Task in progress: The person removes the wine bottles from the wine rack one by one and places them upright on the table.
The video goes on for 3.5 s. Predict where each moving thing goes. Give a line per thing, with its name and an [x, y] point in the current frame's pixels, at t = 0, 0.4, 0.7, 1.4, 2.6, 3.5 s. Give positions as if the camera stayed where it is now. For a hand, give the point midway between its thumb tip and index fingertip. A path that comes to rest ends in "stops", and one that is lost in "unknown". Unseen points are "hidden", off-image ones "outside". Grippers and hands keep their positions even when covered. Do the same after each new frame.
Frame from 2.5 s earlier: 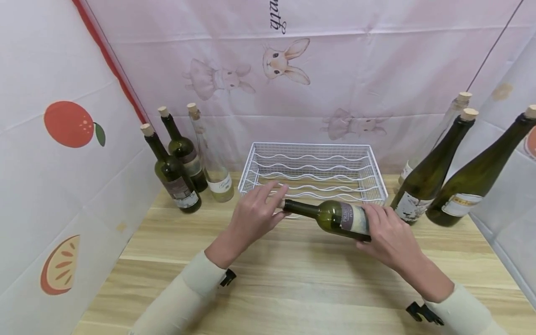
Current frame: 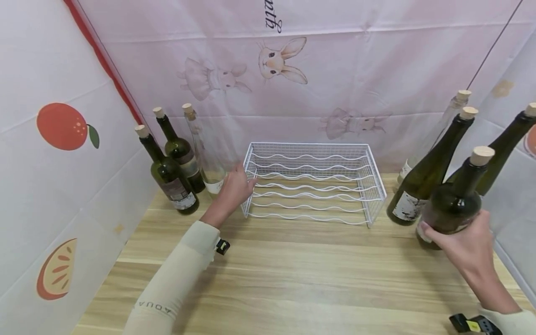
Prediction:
dark green wine bottle with purple label: [453, 207] [463, 207] [463, 209] [470, 207] stops
right hand: [426, 212] [441, 210] [445, 210] [454, 207] [453, 205] [455, 227]

